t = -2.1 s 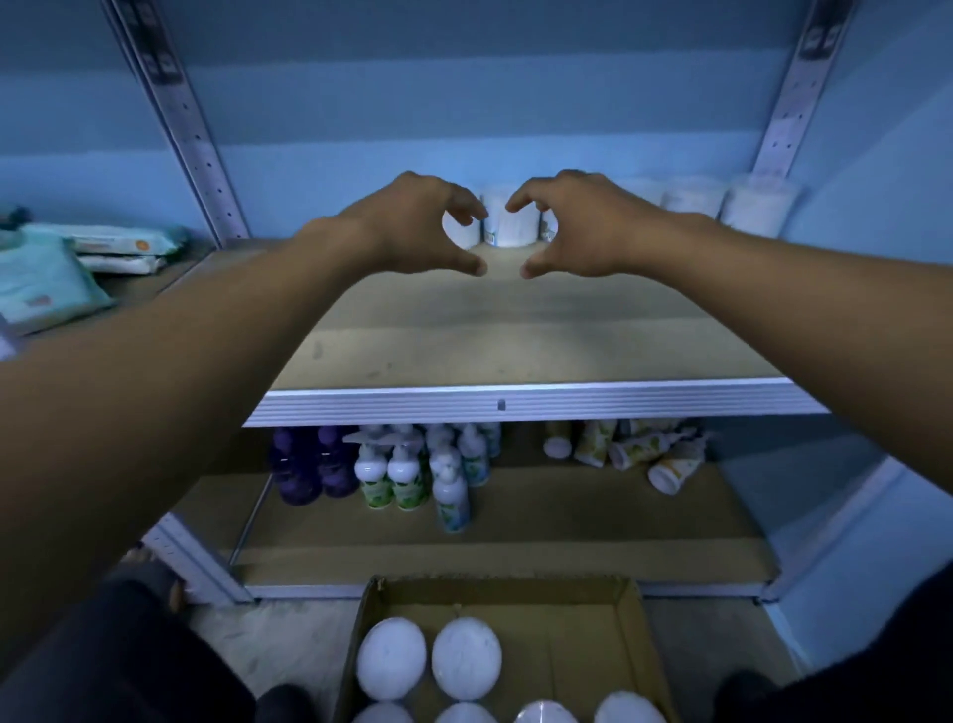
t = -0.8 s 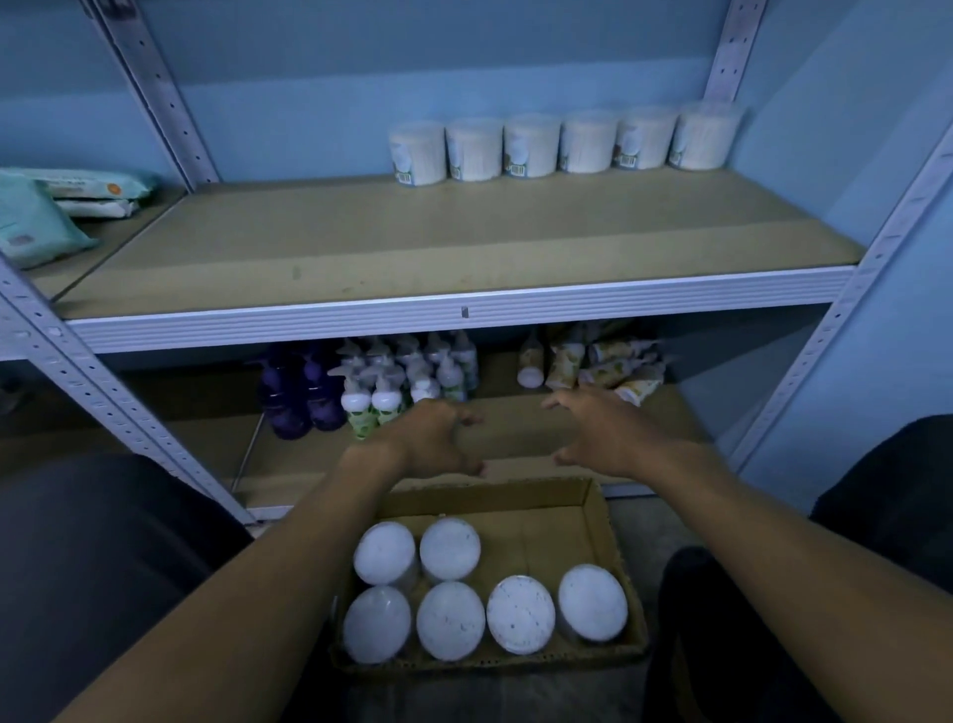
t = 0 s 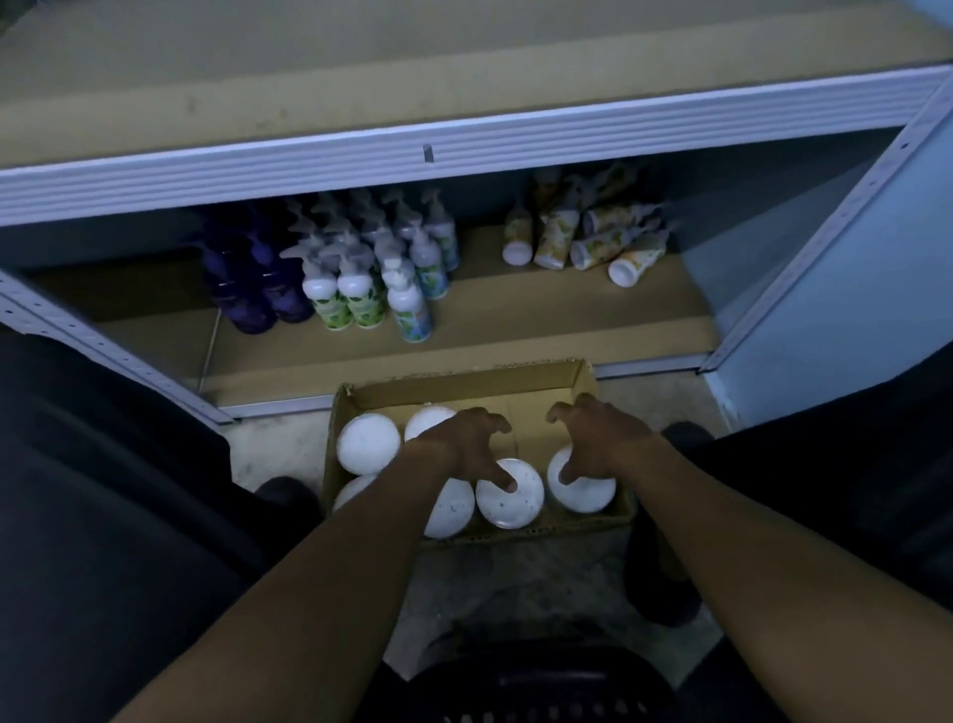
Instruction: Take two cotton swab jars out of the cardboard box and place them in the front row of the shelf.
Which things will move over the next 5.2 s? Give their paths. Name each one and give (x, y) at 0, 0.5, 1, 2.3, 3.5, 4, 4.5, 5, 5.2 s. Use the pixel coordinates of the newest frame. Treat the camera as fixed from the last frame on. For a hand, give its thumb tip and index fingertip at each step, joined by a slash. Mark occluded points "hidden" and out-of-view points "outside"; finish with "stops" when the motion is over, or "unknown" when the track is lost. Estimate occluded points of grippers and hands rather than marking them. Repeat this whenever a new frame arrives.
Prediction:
white cotton swab jar: (509, 495) (509, 495) (523, 496) (495, 414) outside (625, 5) outside outside outside
white cotton swab jar: (581, 480) (581, 480) (573, 482) (559, 397) outside (768, 6) outside outside outside
left hand: (514, 481)/(508, 423) (528, 497)/(517, 452) (542, 518)/(524, 461) (523, 416)/(508, 357) outside outside outside outside outside
right hand: (560, 480)/(549, 414) (563, 499)/(556, 436) (556, 504)/(557, 438) (542, 411)/(544, 354) outside outside outside outside outside

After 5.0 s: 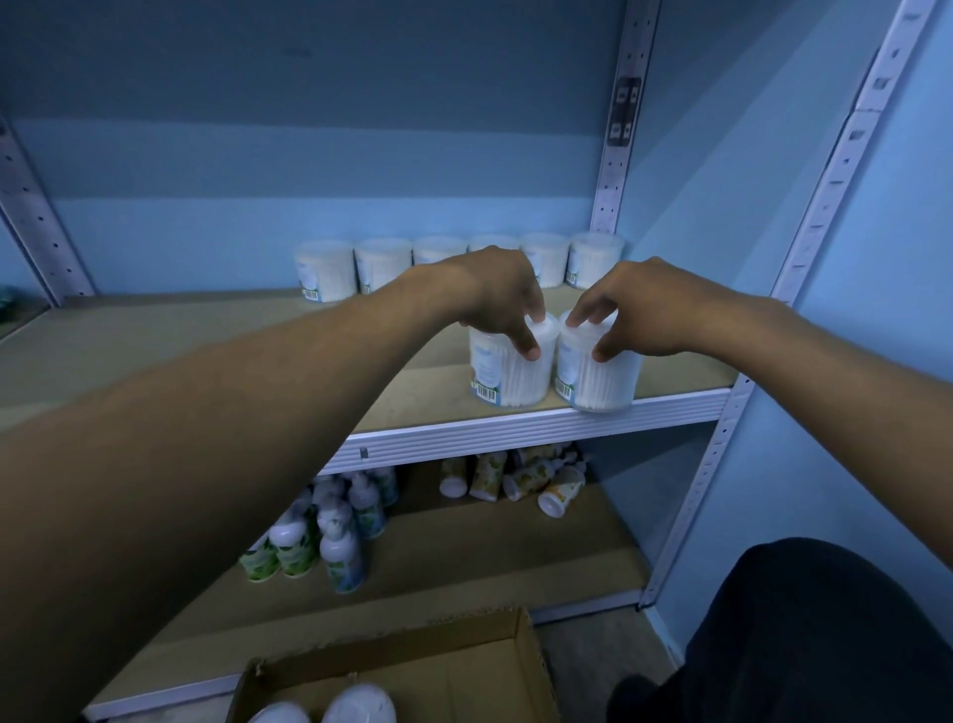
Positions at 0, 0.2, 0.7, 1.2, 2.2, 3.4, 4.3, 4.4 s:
white cotton swab jar: (512, 361) (525, 350) (546, 324) (554, 305) (564, 286) stops
white cotton swab jar: (599, 365) (605, 350) (617, 321) (618, 303) (619, 284) stops
left hand: (543, 351)/(540, 315) (556, 342)/(550, 307) (578, 311)/(570, 284) (585, 294)/(577, 270) (595, 271)/(585, 252) (564, 319)/(554, 273) (436, 487)/(439, 454) (394, 533)/(405, 496)
right hand: (594, 354)/(568, 318) (604, 343)/(581, 312) (618, 319)/(598, 296) (618, 299)/(604, 277) (623, 280)/(609, 261) (625, 310)/(626, 267) (490, 468)/(486, 437) (461, 501)/(456, 472)

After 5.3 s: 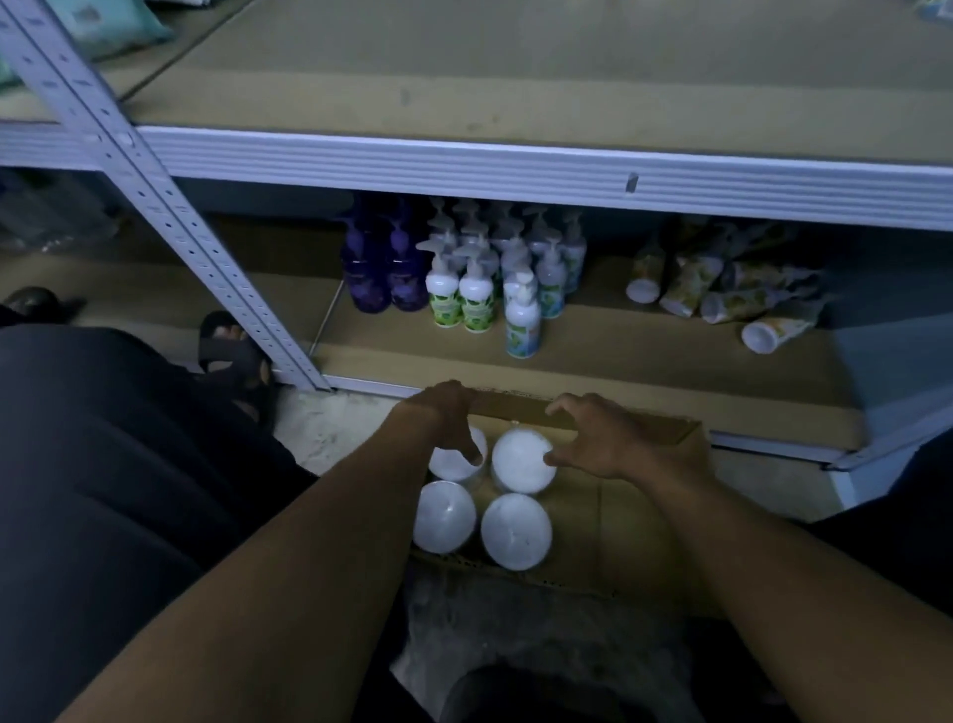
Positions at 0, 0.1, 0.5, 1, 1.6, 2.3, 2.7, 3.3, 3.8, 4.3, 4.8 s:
white cotton swab jar: (457, 453) (457, 453) (457, 453) (465, 445) (475, 447) (510, 398) (571, 339) (794, 84) (838, 14) (809, 36) (807, 36)
white cotton swab jar: (523, 461) (523, 461) (523, 461) (516, 458) (531, 448) (592, 388) (677, 333) outside outside outside (944, 68)
left hand: (480, 459)/(479, 399) (478, 463)/(473, 405) (485, 467)/(477, 419) (476, 473)/(471, 414) (488, 467)/(483, 409) (552, 394)/(542, 334) (635, 345)/(619, 260) (921, 61)/outside outside outside (846, 31)/outside
right hand: (542, 459)/(547, 413) (532, 464)/(535, 417) (498, 475)/(509, 421) (490, 480)/(506, 435) (508, 469)/(519, 419) (583, 415)/(572, 337) (671, 363)/(648, 256) outside outside outside outside

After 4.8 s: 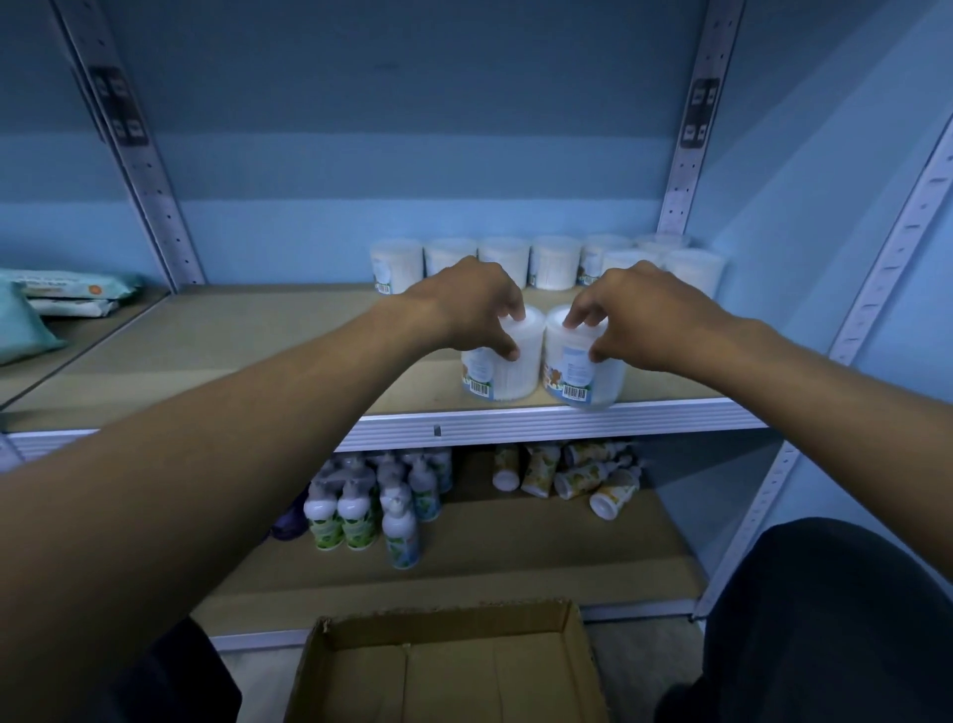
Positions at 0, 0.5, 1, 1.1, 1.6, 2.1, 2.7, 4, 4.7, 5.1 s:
white cotton swab jar: (502, 355) (504, 335) (507, 308) (508, 304) (510, 291) (511, 289) stops
white cotton swab jar: (584, 358) (579, 333) (570, 307) (570, 303) (567, 288) (566, 285) (556, 288) stops
left hand: (519, 353)/(519, 314) (524, 328)/(520, 295) (526, 298)/(523, 269) (527, 294)/(523, 266) (529, 286)/(524, 261) (528, 282)/(523, 257) (519, 300)/(510, 258) (402, 557)/(395, 507) (357, 696)/(357, 619) outside/(352, 688)
right hand: (590, 358)/(567, 321) (579, 329)/(561, 296) (573, 301)/(557, 275) (572, 294)/(556, 270) (568, 283)/(557, 260) (569, 278)/(558, 257) (547, 297)/(546, 265) (442, 528)/(445, 487) (414, 655)/(426, 603) outside/(408, 685)

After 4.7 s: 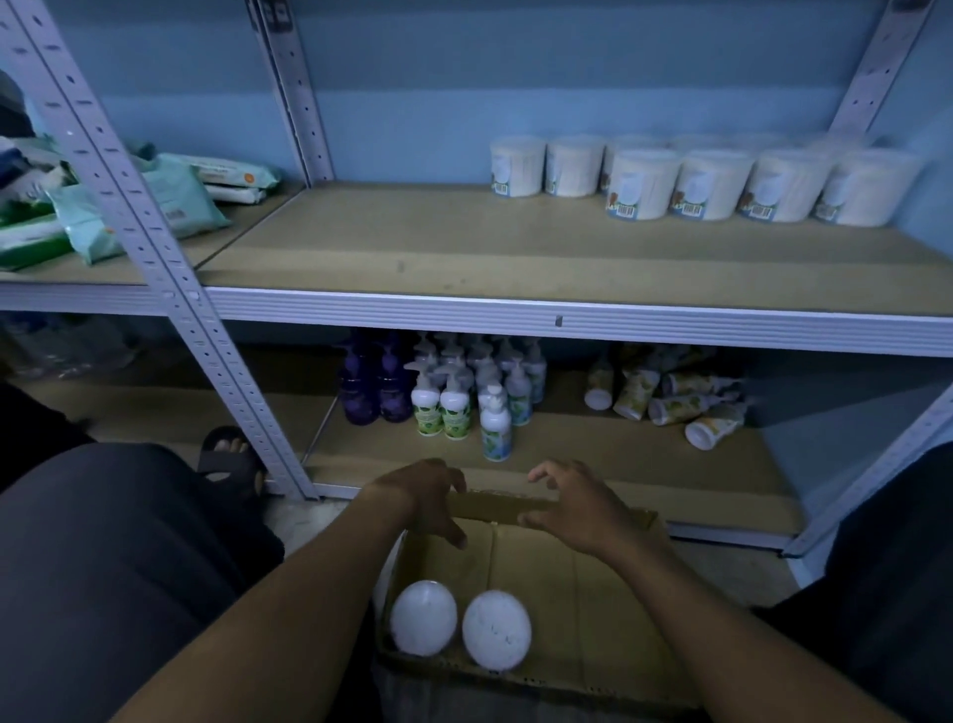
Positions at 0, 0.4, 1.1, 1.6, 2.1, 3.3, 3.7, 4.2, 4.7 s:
white cotton swab jar: (423, 617) (423, 617) (432, 621) (437, 620) (442, 582) (496, 294) (509, 231) (510, 247) (512, 248)
white cotton swab jar: (496, 629) (496, 629) (486, 625) (486, 621) (499, 583) (600, 281) (608, 232) (601, 254) (600, 255)
left hand: (465, 538)/(463, 483) (454, 599)/(454, 538) (446, 643)/(446, 578) (433, 649)/(446, 573) (457, 603)/(452, 539) (550, 268)/(532, 221) (575, 217)/(532, 191) (554, 224)/(520, 207) (524, 248)/(534, 207)
right hand: (516, 515)/(528, 479) (492, 590)/(504, 544) (467, 649)/(479, 590) (466, 650)/(477, 593) (478, 600)/(489, 550) (569, 261)/(565, 201) (572, 195)/(577, 171) (566, 224)/(584, 216) (596, 252)/(578, 212)

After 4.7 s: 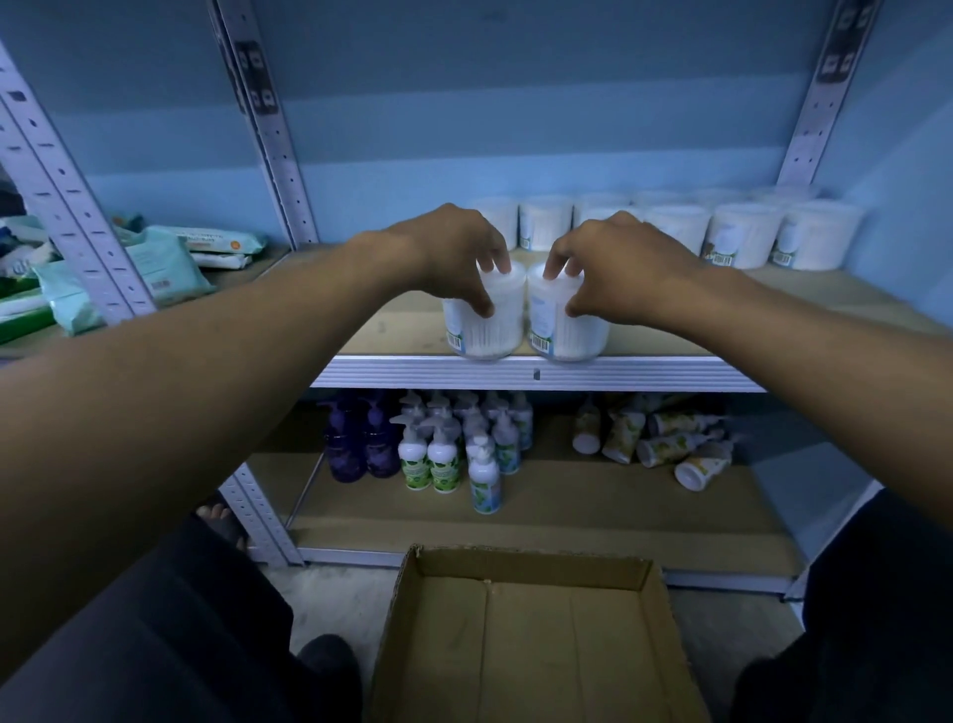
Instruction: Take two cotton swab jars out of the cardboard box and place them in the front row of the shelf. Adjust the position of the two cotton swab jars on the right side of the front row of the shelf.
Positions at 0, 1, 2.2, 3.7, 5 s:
white cotton swab jar: (484, 313) (489, 268) (494, 243) (505, 230) (505, 230)
white cotton swab jar: (569, 315) (554, 271) (545, 243) (566, 223) (566, 223)
left hand: (497, 310)/(505, 271) (495, 266)/(503, 235) (500, 238)/(503, 213) (746, 257)/(734, 206) (763, 234)/(760, 199)
right hand: (566, 311)/(547, 275) (559, 260)/(540, 238) (553, 226)/(541, 219) (782, 272)/(789, 207) (776, 243)/(788, 201)

